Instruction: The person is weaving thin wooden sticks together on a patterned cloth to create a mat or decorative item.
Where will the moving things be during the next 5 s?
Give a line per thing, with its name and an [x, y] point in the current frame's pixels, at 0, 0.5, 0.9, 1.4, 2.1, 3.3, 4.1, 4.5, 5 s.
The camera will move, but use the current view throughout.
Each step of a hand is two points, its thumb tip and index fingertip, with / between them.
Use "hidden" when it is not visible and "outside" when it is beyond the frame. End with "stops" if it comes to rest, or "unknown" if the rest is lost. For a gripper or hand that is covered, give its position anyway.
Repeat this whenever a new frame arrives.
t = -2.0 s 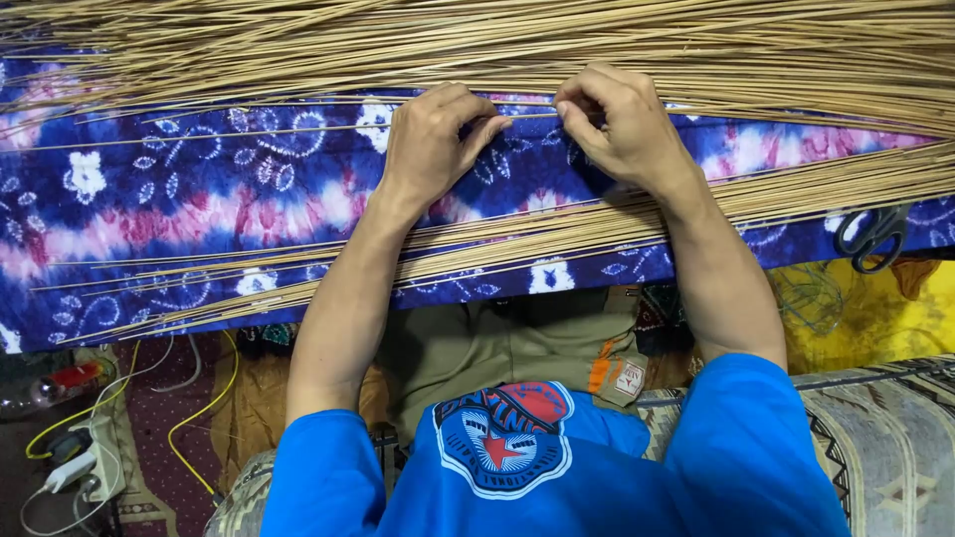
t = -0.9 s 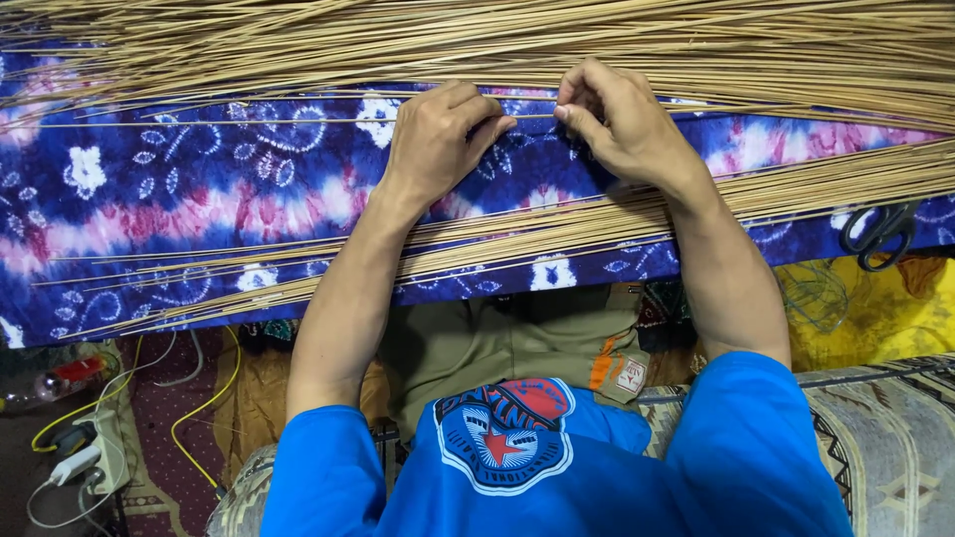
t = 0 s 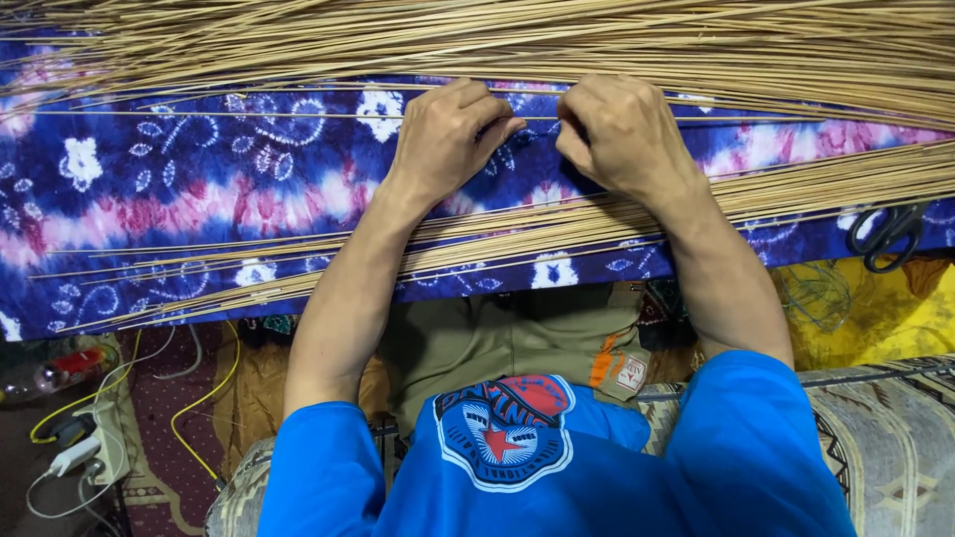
right hand: [565, 119]/[573, 122] [569, 120]/[569, 122] [571, 117]/[567, 119] [573, 96]/[574, 98] [550, 109]/[557, 98] [565, 84]/[566, 91] [562, 92]/[567, 95] [555, 102]/[563, 101] [553, 115]/[563, 119]

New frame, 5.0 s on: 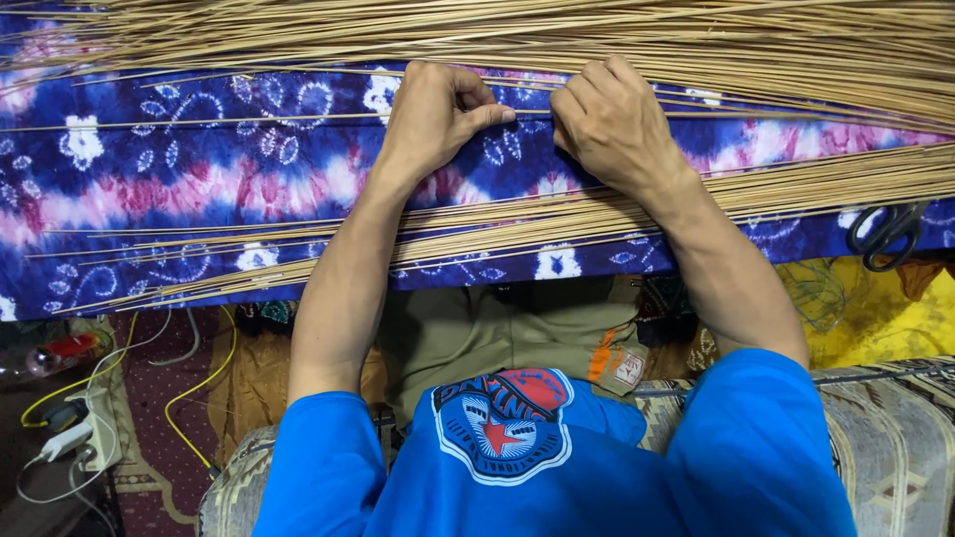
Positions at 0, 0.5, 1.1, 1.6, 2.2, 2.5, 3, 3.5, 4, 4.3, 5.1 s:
thin wooden stick: [415, 113] [413, 111] [420, 105] [428, 100] [438, 115] [464, 143] [487, 159] [510, 154] [512, 166] stops
left hand: [521, 115]/[494, 117] [513, 112]/[485, 114] [510, 114]/[485, 109] [511, 115]/[489, 104] [520, 133]/[493, 123] [553, 157]/[541, 120] [593, 225]/[609, 149] [536, 183]/[528, 96] [600, 234]/[618, 145] [528, 174]/[522, 86] [539, 158]/[498, 80]
right hand: [561, 106]/[572, 111] [557, 98]/[565, 102] [564, 86]/[563, 99] [565, 86]/[556, 85] [554, 128]/[568, 118] [574, 138]/[597, 129] [613, 164]/[631, 163] [608, 162]/[636, 158] [604, 171]/[634, 160] [611, 172]/[635, 163] [612, 172]/[639, 175]

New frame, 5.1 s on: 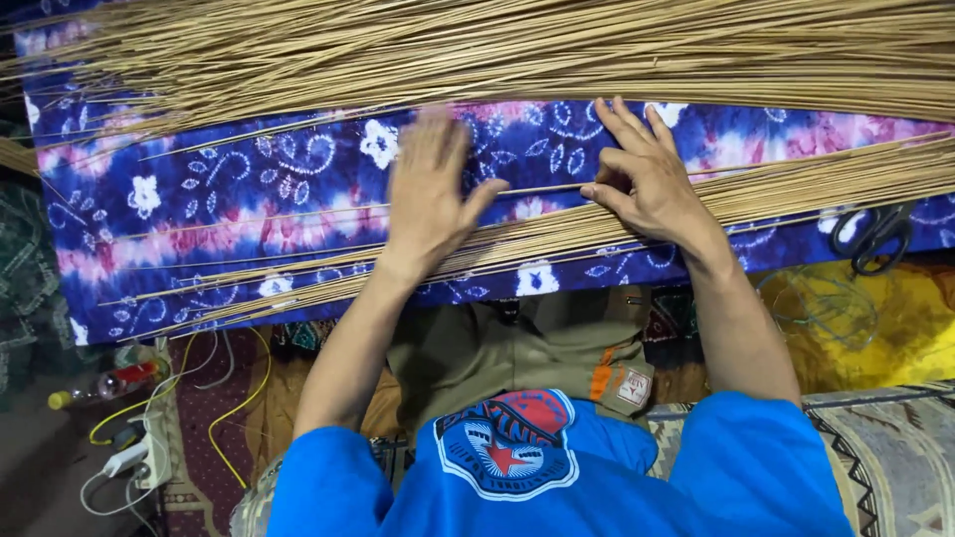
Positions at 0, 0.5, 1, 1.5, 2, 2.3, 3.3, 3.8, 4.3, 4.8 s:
thin wooden stick: [489, 194] [488, 194] [480, 195] [466, 196] [470, 172] [479, 161] [514, 284] [526, 313] [550, 314] [556, 344]
left hand: [500, 181]/[468, 119] [512, 185]/[444, 120] [393, 161]/[337, 121] [363, 151]/[314, 123] [469, 196]/[443, 136] [490, 187]/[465, 125] [488, 293]/[472, 297] [478, 323]/[459, 325] [461, 328]/[437, 330] [458, 359]/[439, 358]
right hand: [582, 190]/[609, 192] [580, 192]/[608, 192] [583, 188]/[605, 190] [583, 191]/[606, 181] [592, 179]/[612, 175] [593, 176]/[613, 170] [523, 288]/[532, 287] [523, 311]/[531, 305] [533, 315]/[539, 309] [537, 346]/[541, 339]

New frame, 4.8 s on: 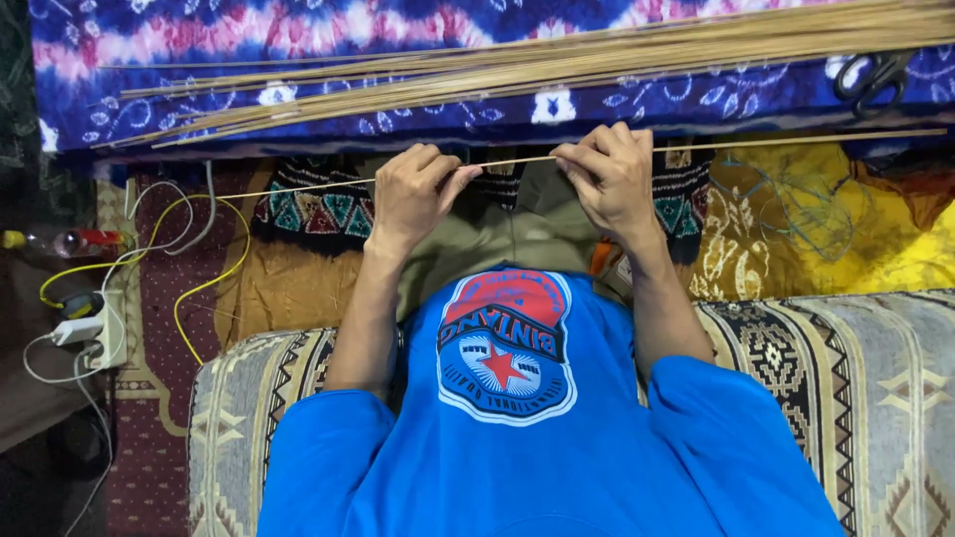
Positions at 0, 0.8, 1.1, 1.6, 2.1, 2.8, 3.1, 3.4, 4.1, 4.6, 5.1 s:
thin wooden stick: [575, 155] [582, 180] [582, 169] [588, 148] [588, 65] [579, 26] [577, 32] [573, 32] [588, 37] [591, 34] hidden
left hand: [473, 167]/[452, 171] [452, 204]/[434, 202] [441, 188]/[428, 196] [433, 168]/[414, 177] [458, 83]/[436, 89] [433, 44]/[442, 29] [432, 54]/[449, 55] [421, 54]/[434, 48] [387, 65]/[396, 60] [376, 73]/[382, 66] [621, 63]/[632, 21]
right hand: [555, 157]/[558, 155] [557, 183]/[557, 181] [568, 169]/[566, 169] [578, 151]/[579, 146] [576, 66]/[581, 68] [582, 35]/[577, 39] [588, 45]/[569, 52] [592, 43]/[574, 42] [595, 49]/[591, 50] [599, 45]/[596, 44] [734, 21]/[736, 7]

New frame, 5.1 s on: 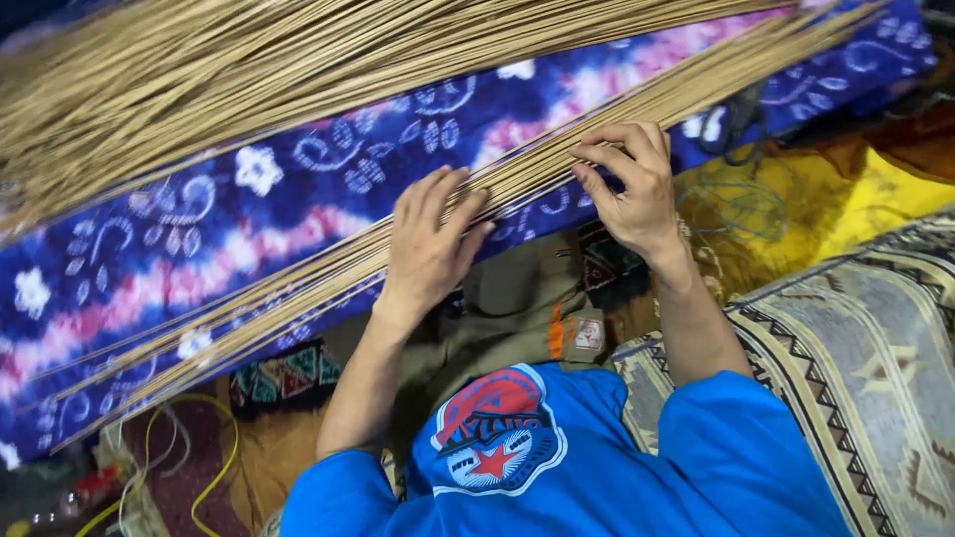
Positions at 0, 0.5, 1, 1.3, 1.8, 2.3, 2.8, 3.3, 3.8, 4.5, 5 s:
left hand: [491, 221]/[484, 193] [684, 173]/[679, 148] [756, 166]/[770, 83] [747, 176]/[759, 94] [743, 160]/[751, 88] [744, 160]/[752, 87] [750, 156]/[755, 82] [740, 166]/[756, 83] [747, 164]/[768, 76] [448, 143]/[442, 115] [344, 88]/[338, 74]
right hand: [574, 166]/[572, 152] [809, 78]/[816, 86] [884, 23]/outside [858, 46]/outside [831, 57]/[885, 7] [836, 68]/[853, 16] [786, 57]/[849, 7] [754, 83]/[806, 29] [762, 72]/[815, 18] [574, 54]/[585, 21] [455, 66]/[463, 50]

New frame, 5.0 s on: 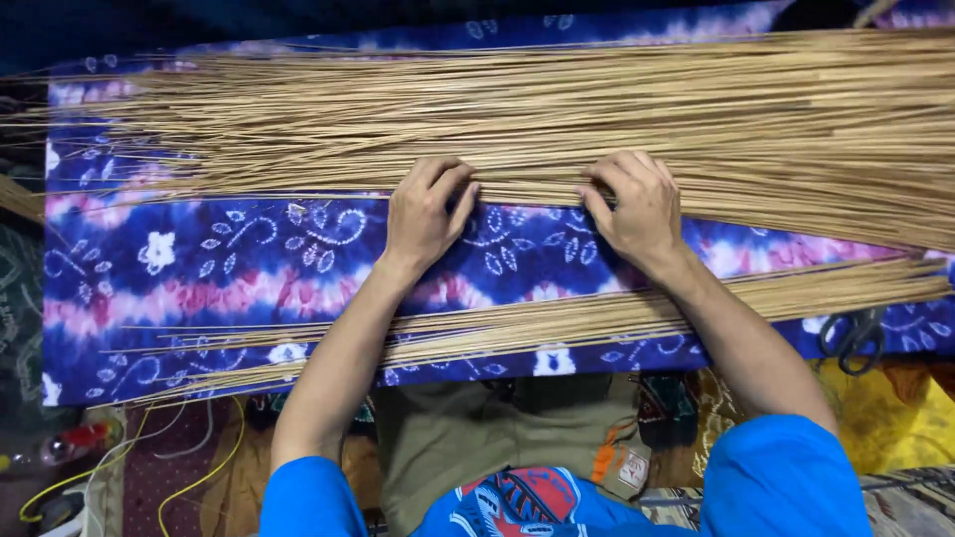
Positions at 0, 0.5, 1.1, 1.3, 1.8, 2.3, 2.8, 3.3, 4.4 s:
thin wooden stick: hidden hidden hidden hidden [499, 211] [452, 232] [448, 238] stops
left hand: [474, 185]/[473, 172] [455, 183]/[453, 172] [447, 176]/[446, 174] [440, 180]/[442, 178] [490, 217]/[488, 210] [498, 226]/[495, 221] [491, 228]/[493, 229] [492, 232]/[493, 232] [494, 234]/[485, 237]
right hand: [577, 187]/[587, 175] [587, 156]/[588, 153] [577, 152]/[586, 152] [569, 164]/[575, 160] [531, 211]/[536, 207] [537, 219]/[540, 220] [519, 226]/[520, 227] [523, 230]/[522, 230] [514, 234]/[508, 230]

